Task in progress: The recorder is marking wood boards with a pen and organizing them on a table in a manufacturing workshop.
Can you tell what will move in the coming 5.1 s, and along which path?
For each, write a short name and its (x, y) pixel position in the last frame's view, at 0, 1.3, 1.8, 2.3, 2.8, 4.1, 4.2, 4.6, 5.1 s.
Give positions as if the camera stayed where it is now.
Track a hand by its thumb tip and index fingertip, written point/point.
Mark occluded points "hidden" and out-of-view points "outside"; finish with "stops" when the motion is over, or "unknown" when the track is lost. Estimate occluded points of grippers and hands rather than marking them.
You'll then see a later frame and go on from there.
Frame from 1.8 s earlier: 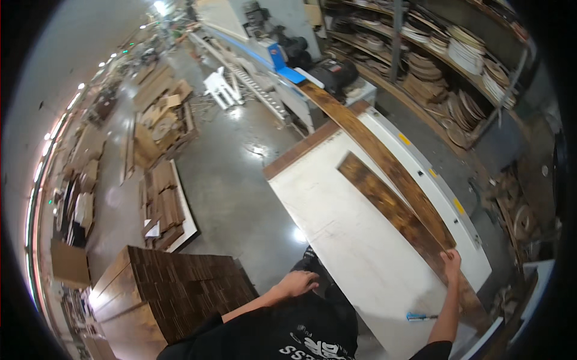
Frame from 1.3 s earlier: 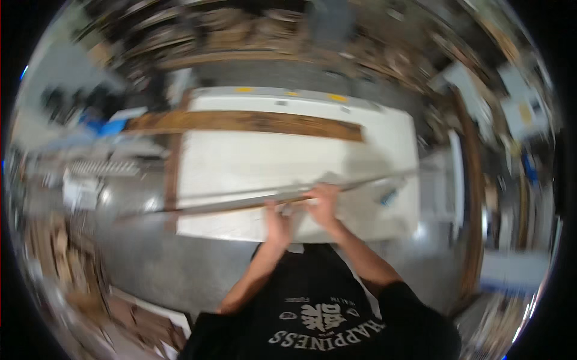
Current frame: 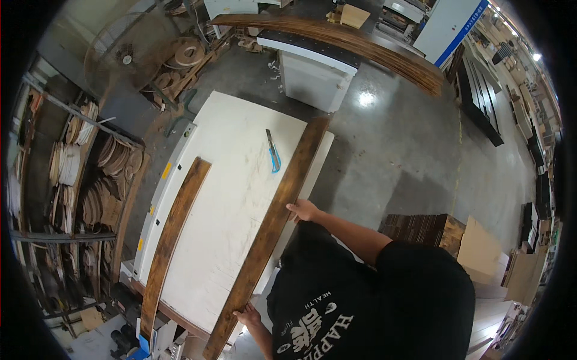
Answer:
long brown wood-grain board: (268, 236) (278, 208) (273, 234) (264, 247) (264, 247) hidden hidden hidden hidden
long brown wood-grain board: (169, 238) (169, 238) (169, 238) (169, 238) (176, 231) (274, 243) (270, 253) (269, 249) (273, 240)
left hand: (230, 314)/(235, 303) (256, 284)/(236, 290) (259, 283)/(237, 288) (187, 282)/(191, 277) (156, 260)/(157, 252) (249, 288)/(242, 272) (251, 290)/(246, 276) (256, 268)/(263, 261) (275, 266)/(261, 267)
right hand: (286, 202)/(287, 206) (325, 133)/(328, 132) (338, 132)/(342, 131) (356, 195)/(358, 193) (353, 192)/(355, 192) (344, 136)/(340, 130) (338, 136)/(335, 132) (336, 131)/(333, 123) (336, 135)/(340, 128)

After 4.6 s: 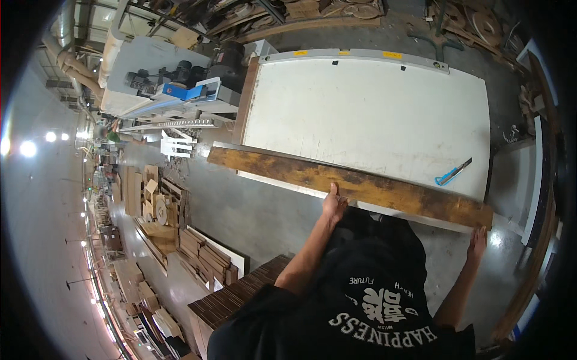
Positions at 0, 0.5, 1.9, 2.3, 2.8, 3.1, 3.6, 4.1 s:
long brown wood-grain board: (352, 184) (362, 188) (375, 187) (376, 191) (379, 190) (378, 190) (372, 191) (371, 190)
blue utility knife: (453, 172) (453, 172) (459, 174) (485, 240) (486, 242) (485, 240) (482, 245) (482, 239)
left hand: (333, 182)/(341, 185) (341, 203)/(337, 188) (334, 191)/(341, 163) stops
right hand: (475, 232)/(481, 226) (470, 233)/(477, 234) (453, 176)/(463, 173) (479, 241)/(483, 237) (480, 243)/(482, 236) (479, 242)/(481, 236) (479, 237)/(478, 237) (478, 232)/(479, 233)

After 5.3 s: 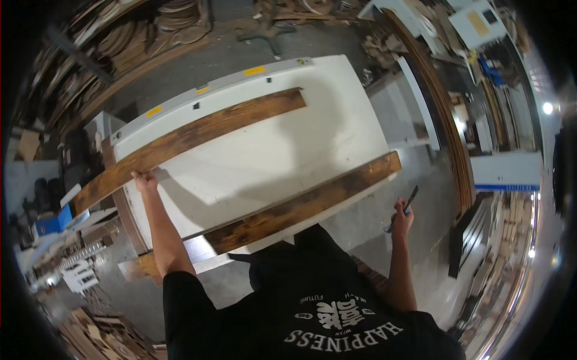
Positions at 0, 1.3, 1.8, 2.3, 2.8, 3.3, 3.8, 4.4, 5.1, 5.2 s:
long brown wood-grain board: (185, 138) (335, 198) (291, 223) (289, 214) (323, 204) (336, 196) (334, 194) (328, 194) (325, 198) (320, 199)
blue utility knife: (402, 209) (386, 191) (393, 173) (398, 184) (402, 195) (399, 179) (399, 182) (401, 184) (398, 177) (398, 179)
left hand: (130, 172)/(135, 166) (222, 245)/(227, 239) (238, 247)/(241, 240) (262, 238)/(258, 242) (319, 217)/(310, 186) (316, 212)/(308, 185) (311, 215)/(303, 188) (310, 216)/(301, 189) (285, 228)/(273, 198) (281, 228)/(271, 201)
right hand: (398, 200)/(398, 197) (385, 181)/(384, 174) (390, 165)/(386, 171) (392, 184)/(391, 177) (401, 188)/(401, 183) (398, 177)/(398, 172) (397, 177)/(395, 177) (399, 177)/(396, 180) (394, 170)/(393, 171) (393, 170)/(393, 171)

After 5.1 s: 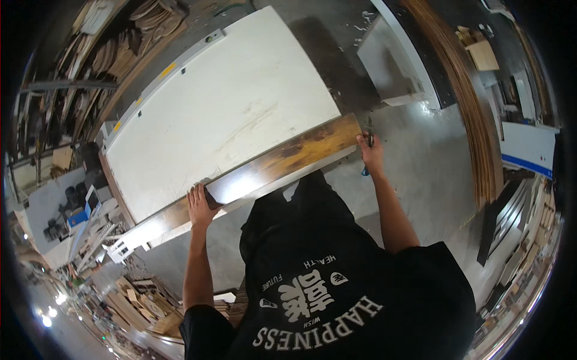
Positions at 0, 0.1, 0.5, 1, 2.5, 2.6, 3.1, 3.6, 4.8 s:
long brown wood-grain board: (243, 180) (244, 180) (239, 180) (229, 184) (234, 172) (233, 173) (237, 176) (247, 182) (247, 182)
long brown wood-grain board: hidden hidden hidden (80, 222) (80, 222) (80, 222) (80, 222) (80, 222) (113, 197)
blue utility knife: (369, 146) (369, 148) hidden hidden (380, 122) (382, 121) (376, 154) (363, 199) (339, 149)
left hand: (220, 207)/(200, 181) (217, 207)/(201, 183) (219, 205)/(206, 184) (221, 203)/(208, 180) (213, 203)/(199, 185) (213, 201)/(200, 185) (206, 194)/(196, 179) (122, 180)/(129, 174) (138, 184)/(147, 163)
right hand: (359, 137)/(363, 138) (360, 137)/(364, 137) (357, 142)/(360, 123) (366, 139)/(348, 108) (367, 114)/(372, 111) (369, 113)/(374, 110) (372, 119)/(374, 114) (352, 191)/(356, 192) (331, 127)/(352, 125)

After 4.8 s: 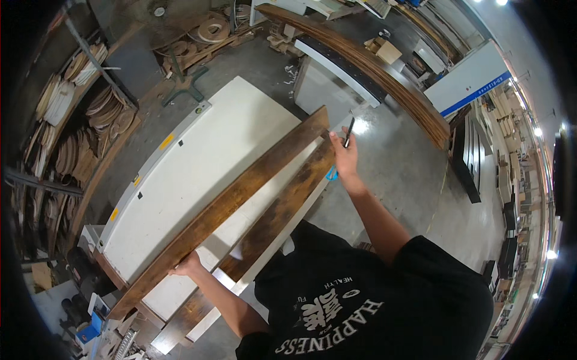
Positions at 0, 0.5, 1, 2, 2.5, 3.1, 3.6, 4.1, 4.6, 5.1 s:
long brown wood-grain board: (221, 207) (295, 203) (291, 205) (328, 164) (300, 188) (300, 189) (330, 157) (344, 154) (334, 163) (327, 169)
blue utility knife: (343, 148) (356, 159) (347, 159) (349, 162) (351, 151) (347, 154) (350, 158) (357, 155) (344, 148) (337, 149)
left hand: (163, 269)/(164, 246) (181, 279)/(181, 264) (218, 287)/(211, 281) (290, 226)/(269, 200) (288, 225)/(268, 199) (287, 224)/(268, 199) (287, 224)/(269, 200) (290, 229)/(280, 208) (266, 197)/(258, 206) (266, 209)/(258, 215)
right hand: (334, 134)/(341, 131) (352, 142)/(353, 144) (336, 148)/(339, 152) (342, 150)/(344, 150) (349, 151)/(349, 153) (348, 160)/(348, 161) (344, 148)/(342, 150) (351, 146)/(349, 146) (334, 138)/(335, 134) (327, 144)/(332, 137)

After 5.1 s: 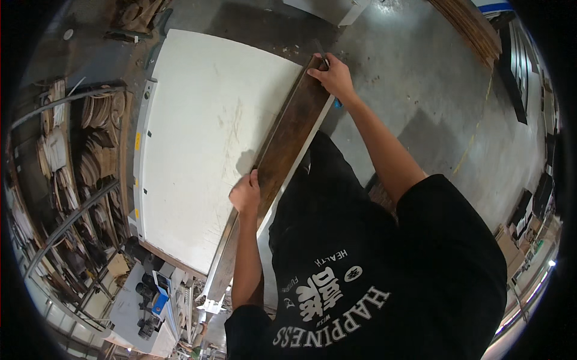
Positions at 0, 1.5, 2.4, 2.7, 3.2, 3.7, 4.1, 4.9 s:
long brown wood-grain board: (270, 171) (284, 151) (288, 143) (288, 141) (284, 147) (285, 148) (277, 150) (250, 220)
blue utility knife: (329, 74) (269, 87) hidden hidden (280, 76) (259, 93) (240, 110) (239, 121)
left hand: (250, 172)/(246, 178) (301, 76)/(305, 62) (296, 75)/(308, 61) (296, 73)/(309, 60) (300, 71)/(311, 58) (296, 57)/(300, 48) (254, 100)/(252, 85) (253, 237)/(228, 229)
right hand: (311, 72)/(319, 58) (296, 138)/(298, 101) unknown

